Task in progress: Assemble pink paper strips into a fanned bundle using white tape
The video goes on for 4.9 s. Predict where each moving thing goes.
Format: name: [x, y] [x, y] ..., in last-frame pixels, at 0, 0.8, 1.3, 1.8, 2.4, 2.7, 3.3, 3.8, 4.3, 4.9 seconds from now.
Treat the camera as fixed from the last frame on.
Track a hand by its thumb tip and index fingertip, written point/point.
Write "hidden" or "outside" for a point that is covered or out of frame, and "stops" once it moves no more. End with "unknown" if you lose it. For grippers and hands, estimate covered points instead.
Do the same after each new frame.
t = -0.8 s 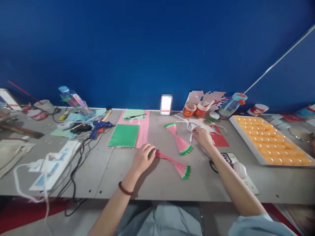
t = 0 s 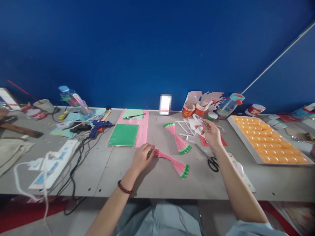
white tape roll: [199, 121] [168, 145] [168, 145] [163, 153] [173, 153] [173, 153] [172, 155] stops
left hand: [153, 150]/[155, 148] [169, 157]/[169, 141] [166, 156]/[163, 146] [159, 149]/[157, 143] [168, 165]/[167, 155] [169, 167]/[172, 161] [169, 168]/[170, 166] [167, 168]/[168, 165] [167, 168]/[168, 167] [165, 165]/[167, 163]
right hand: [202, 125]/[201, 121] [173, 158]/[167, 161] [169, 166]/[164, 159] [167, 166]/[164, 162] [174, 160]/[178, 139] [170, 164]/[180, 139] [168, 168]/[179, 139] [172, 167]/[177, 143] [172, 170]/[176, 142] [170, 165]/[180, 140]

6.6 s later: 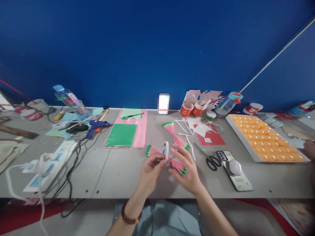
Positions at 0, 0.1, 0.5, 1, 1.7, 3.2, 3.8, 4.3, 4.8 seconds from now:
white tape roll: [166, 151] [165, 151] [163, 151] [163, 152] [165, 153] [173, 151] [180, 148] [178, 130] [171, 129]
pleated pink paper fan with green tips: [167, 159] [167, 159] [167, 159] [167, 159] [167, 159] [166, 156] [163, 158] [162, 139] [164, 141]
left hand: [167, 161]/[166, 159] [168, 161]/[165, 159] [169, 161]/[165, 159] [169, 160]/[167, 160] [167, 159]/[164, 153] [158, 148]/[158, 143] [149, 147]/[153, 149] [154, 126]/[156, 124] [158, 133]/[153, 130]
right hand: [171, 167]/[172, 150] [171, 164]/[170, 151] [171, 163]/[167, 156] [171, 162]/[168, 161] [170, 161]/[166, 158] [175, 154]/[172, 154] [180, 145]/[178, 145] [176, 126]/[173, 126] [169, 129]/[166, 128]

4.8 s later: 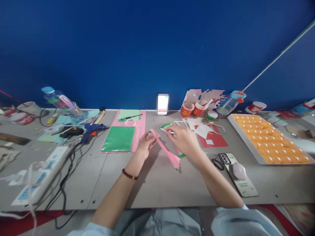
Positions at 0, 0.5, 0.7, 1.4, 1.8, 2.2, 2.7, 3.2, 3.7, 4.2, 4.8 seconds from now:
pleated pink paper fan with green tips: [164, 148] [165, 150] [168, 150] [173, 141] [171, 142] [170, 141] [170, 142] [170, 142] [170, 142] [170, 140] [170, 139]
right hand: [169, 133]/[166, 131] [169, 135]/[165, 134] [169, 135]/[164, 135] [163, 134]/[158, 134] [163, 137]/[157, 136] [163, 138]/[157, 137] [163, 138]/[158, 136] [163, 138]/[157, 135] stops

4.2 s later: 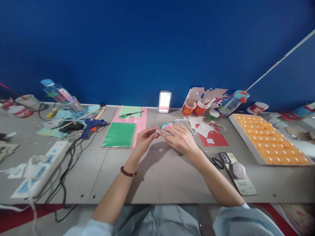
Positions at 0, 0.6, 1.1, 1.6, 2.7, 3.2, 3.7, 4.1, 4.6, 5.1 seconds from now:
white tape roll: [168, 128] [169, 128] [175, 130] [180, 132] [188, 153] [179, 162] [178, 161] [182, 159] [184, 148] [172, 143]
pleated pink paper fan with green tips: [172, 138] [172, 136] [169, 133] [170, 134] [170, 157] [161, 165] [161, 167] [161, 169] [161, 153] [151, 157]
pleated pink paper fan with green tips: [175, 136] [175, 136] [175, 136] [175, 136] [175, 137] [175, 137] [174, 137] [175, 139] [176, 145] [174, 144]
left hand: [158, 134]/[158, 129] [157, 131]/[156, 129] [154, 129]/[152, 128] [156, 130]/[155, 129] [151, 156]/[152, 157] [142, 165]/[144, 167] [148, 171]/[153, 166] [148, 172]/[151, 171] [146, 161]/[150, 158] [137, 163]/[139, 160]
right hand: [165, 135]/[159, 132] [164, 135]/[159, 130] [168, 130]/[167, 129] [174, 130]/[175, 132] [181, 150]/[182, 153] [173, 167]/[174, 168] [173, 165]/[174, 167] [178, 160]/[176, 163] [184, 151]/[177, 151] [165, 151]/[161, 151]

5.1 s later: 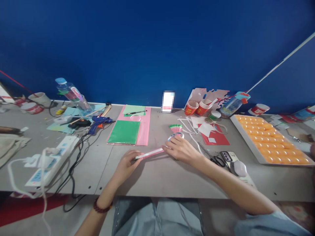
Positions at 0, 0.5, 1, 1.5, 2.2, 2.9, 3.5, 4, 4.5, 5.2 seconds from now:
white tape roll: [175, 140] [170, 139] [170, 140] [169, 139] [163, 136] [161, 137] [161, 136] [160, 143] [161, 142] [165, 142]
pleated pink paper fan with green tips: [156, 153] [155, 154] [155, 156] [157, 155] [153, 155] [151, 153] [151, 153] [149, 157] [151, 154] [155, 153]
pleated pink paper fan with green tips: [178, 140] [178, 140] [178, 140] [178, 140] [178, 140] [178, 140] [178, 140] [179, 140] [180, 135] [181, 134]
left hand: [142, 158]/[144, 156] [138, 158]/[139, 154] [137, 159]/[139, 158] [139, 161]/[141, 160] [134, 162]/[135, 163] [141, 158]/[143, 155] [144, 157]/[144, 158] [144, 161]/[144, 163] [145, 159]/[144, 160] [147, 155]/[144, 157]
right hand: [169, 147]/[165, 147] [164, 143]/[159, 143] [164, 146]/[159, 145] [166, 147]/[159, 145] [158, 144]/[154, 143] [156, 145]/[152, 144] [154, 144]/[153, 142] [151, 147]/[153, 146] [156, 149]/[154, 146] [157, 146]/[157, 145]

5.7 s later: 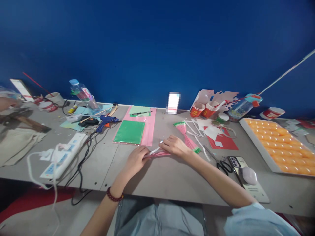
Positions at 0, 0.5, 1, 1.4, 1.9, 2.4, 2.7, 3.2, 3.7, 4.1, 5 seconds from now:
pleated pink paper fan with green tips: [159, 154] [159, 155] [160, 155] [160, 155] [157, 155] [156, 155] [155, 156] stops
left hand: [150, 156]/[148, 157] [149, 157]/[148, 157] [150, 157]/[149, 158] [151, 157]/[149, 158] [149, 157]/[148, 158] [149, 159]/[149, 158] [148, 158]/[148, 150] [137, 159]/[139, 160] [136, 162]/[141, 161] [139, 166]/[141, 158] [142, 169]/[142, 158]
right hand: [161, 148]/[163, 146] [161, 146]/[162, 145] [161, 147]/[162, 147] [159, 147]/[163, 146] [160, 149]/[162, 148] [161, 150]/[161, 149] [161, 151]/[160, 149] [162, 150]/[160, 148] [164, 151]/[160, 149] [164, 152]/[161, 150] [164, 155]/[161, 152]

